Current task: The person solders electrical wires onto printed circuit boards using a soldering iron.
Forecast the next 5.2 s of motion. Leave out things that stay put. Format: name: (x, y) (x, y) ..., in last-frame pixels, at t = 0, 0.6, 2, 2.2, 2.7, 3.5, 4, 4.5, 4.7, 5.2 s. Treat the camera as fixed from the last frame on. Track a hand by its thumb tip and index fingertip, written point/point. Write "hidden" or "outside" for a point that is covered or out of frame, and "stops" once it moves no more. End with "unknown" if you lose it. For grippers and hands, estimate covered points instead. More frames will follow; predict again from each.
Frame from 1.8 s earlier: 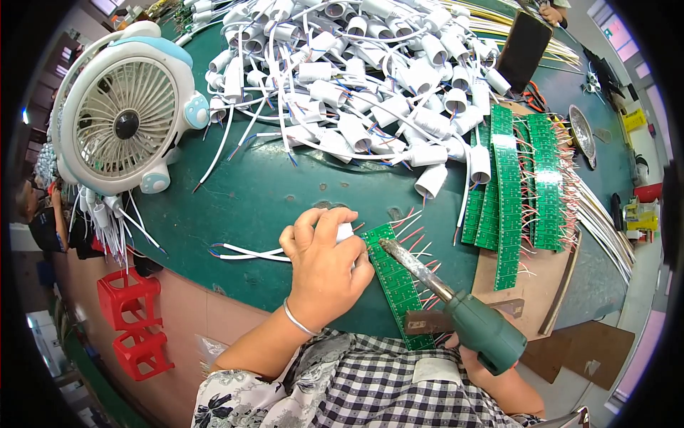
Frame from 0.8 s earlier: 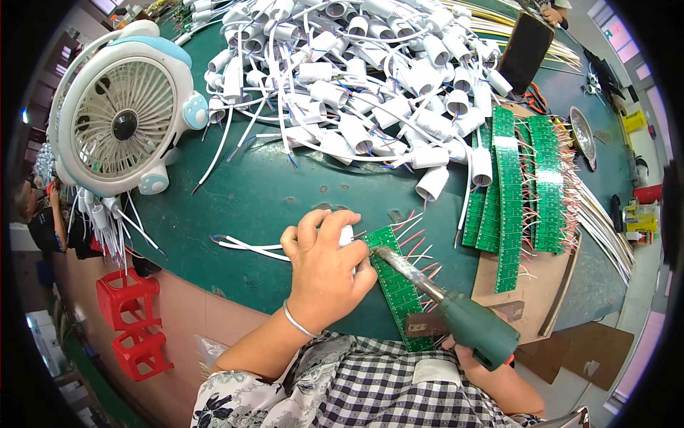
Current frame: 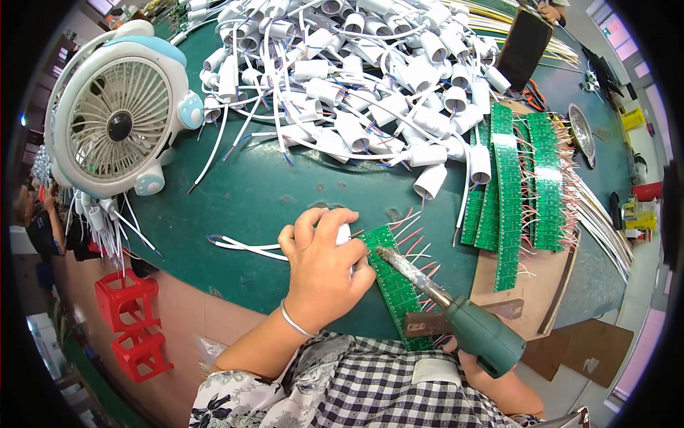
green soldering gun: (468, 319) (472, 311) (471, 302) (471, 302) (459, 300) (453, 296) (502, 296) (524, 301) stops
left hand: (358, 263)/(356, 261) (359, 263)/(355, 261) (351, 259)/(354, 236) (350, 260)/(355, 239) (351, 262)/(353, 244) (349, 257)/(356, 243) (351, 254)/(353, 243) (351, 252)/(350, 239) (340, 53)/(324, 38) (337, 159)/(328, 106)
right hand: (450, 353)/(447, 333) (452, 340)/(450, 326) (454, 334)/(453, 311) (450, 338)/(450, 317) (440, 341)/(444, 316) (437, 339)/(442, 313) (482, 333)/(488, 297) (509, 338)/(512, 302) stops

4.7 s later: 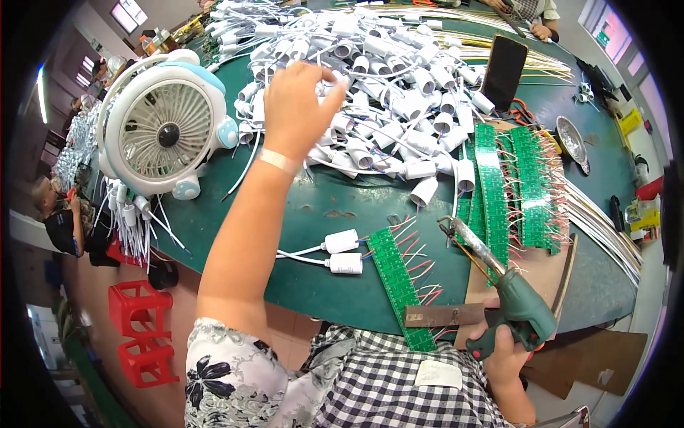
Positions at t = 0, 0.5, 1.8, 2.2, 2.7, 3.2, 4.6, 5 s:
green soldering gun: (516, 293) (513, 295) (474, 308) (462, 318) (458, 317) (454, 321) (465, 319) (489, 313)
white lamp socket with cable: hidden (344, 146) (347, 281) (352, 272) stops
left hand: (342, 91)/(330, 80) (336, 165)/(330, 129) (359, 287)/(359, 280) (364, 272)/(363, 269) stops
right hand: (499, 327)/(505, 296) (503, 327)/(502, 297) (464, 338)/(465, 308) (446, 352)/(449, 333) (442, 355)/(445, 334) (442, 353)/(442, 335) (446, 345)/(443, 328) (475, 342)/(465, 314)

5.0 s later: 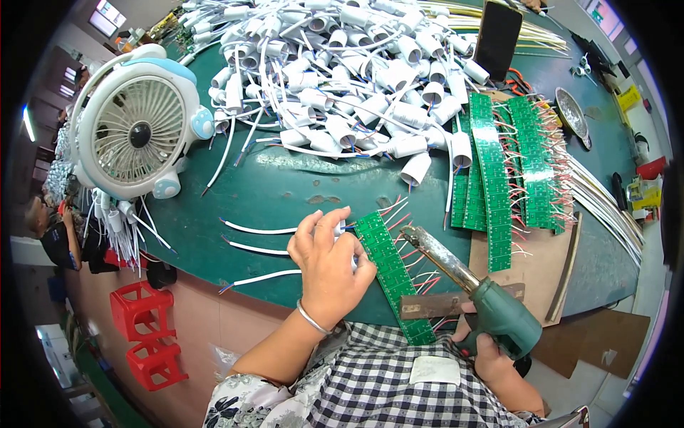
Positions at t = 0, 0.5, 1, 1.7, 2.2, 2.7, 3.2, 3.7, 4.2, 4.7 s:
green soldering gun: (494, 302) (510, 298) (515, 299) (517, 300) (499, 296) (487, 302) (480, 308) (467, 316) (459, 316) (456, 316)
white lamp socket with cable: hidden hidden hidden (307, 145) (349, 307) (346, 279) (347, 280) (351, 277) stops
left hand: (359, 259)/(353, 257) (339, 219)/(332, 201) (286, 84)/(288, 62) (288, 157)/(320, 148) (358, 321)/(362, 293) (361, 282)/(366, 273) (355, 276)/(357, 273) (367, 271)/(364, 270) stops
right hand: (479, 335)/(468, 302) (492, 332)/(494, 295) (500, 334)/(500, 296) (507, 333)/(505, 297) (489, 329)/(486, 291) (481, 334)/(471, 304) (471, 340)/(466, 311) (458, 345)/(458, 322) (446, 350)/(447, 331) (445, 352)/(444, 333)

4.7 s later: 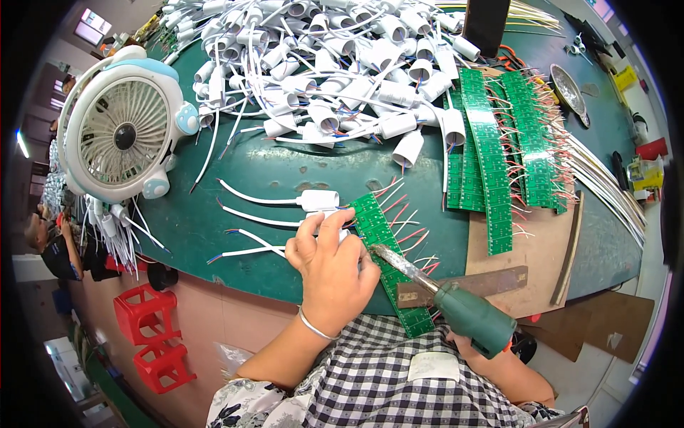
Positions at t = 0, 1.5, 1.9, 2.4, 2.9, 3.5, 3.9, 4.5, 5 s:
green soldering gun: (457, 303) (467, 306) (511, 280) (526, 271) (526, 275) (506, 284) (495, 301) (472, 312) (465, 318)
white lamp socket with cable: (320, 200) (320, 200) (327, 193) (335, 187) (340, 180) stops
white lamp socket with cable: (347, 264) (350, 261) (351, 257) (351, 252) (351, 246) stops
white lamp socket with cable: hidden hidden hidden hidden (301, 84) (349, 283) (353, 275) (355, 269) (357, 268)
left hand: (362, 259)/(358, 258) (365, 256)/(359, 256) (365, 252)/(362, 251) (369, 245)/(366, 242) (299, 90)/(308, 73) (363, 288)/(367, 275) (367, 268)/(368, 265) stops
right hand: (447, 341)/(445, 321) (453, 336)/(455, 317) (500, 314)/(493, 282) (515, 303)/(511, 270) (515, 308)/(508, 275) (499, 320)/(487, 285) (486, 335)/(477, 299) (458, 341)/(458, 320) (458, 334)/(455, 326)

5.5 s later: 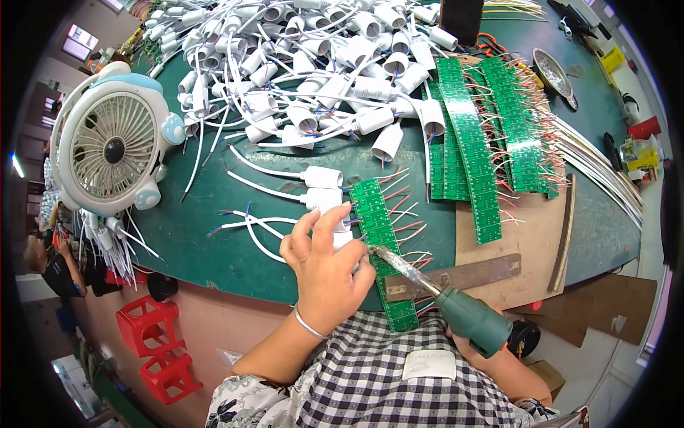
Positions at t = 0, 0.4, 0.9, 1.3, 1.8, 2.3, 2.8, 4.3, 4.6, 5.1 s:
green soldering gun: (457, 307) (490, 301) (493, 268) (490, 235) (534, 257) (548, 262) (553, 267) (475, 311) (482, 308) (493, 315)
rusty flat metal bar: (454, 278) (454, 278) (453, 274) (446, 242) stops
white lamp socket with cable: (345, 265) (346, 265) (346, 264) (346, 264) (345, 265) (346, 265) (346, 265) (346, 265) (346, 265) (361, 226)
white lamp socket with cable: hidden hidden hidden hidden hidden hidden outside (352, 280) (327, 306) (349, 271)
left hand: (360, 261)/(360, 257) (358, 263)/(359, 257) (359, 260)/(358, 258) (359, 261)/(358, 258) (334, 279)/(327, 251) (350, 65)/(377, 59) outside (359, 271)/(360, 271) (339, 301)/(338, 298) (361, 263)/(358, 261)
right hand: (447, 335)/(444, 319) (456, 336)/(454, 312) (486, 307)/(476, 256) (481, 277)/(475, 225) (520, 293)/(517, 244) (537, 295)/(537, 248) (540, 299)/(545, 254) (461, 340)/(456, 312) (474, 336)/(461, 308) (477, 340)/(469, 314)

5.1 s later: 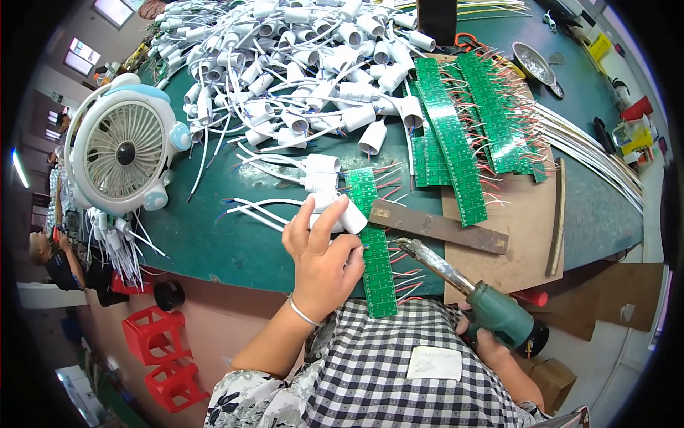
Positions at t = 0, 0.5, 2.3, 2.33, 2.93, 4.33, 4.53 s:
green soldering gun: (489, 303) (458, 302) (474, 299) (474, 299) (488, 293) (498, 283) (499, 282)
white lamp socket with cable: (342, 262) (338, 260) (340, 260) (340, 260) (362, 237) (339, 269) (344, 276)
left hand: (353, 254)/(350, 251) (349, 257)/(347, 256) (349, 256)/(345, 256) (350, 257)/(345, 255) (330, 220)/(346, 218) (342, 297)/(365, 284) (342, 292)/(358, 270)
right hand: (474, 328)/(466, 303) (445, 326)/(449, 305) (453, 322)/(448, 318) (453, 322)/(449, 317) (473, 324)/(467, 289) (486, 313)/(479, 278) (489, 313)/(483, 276)

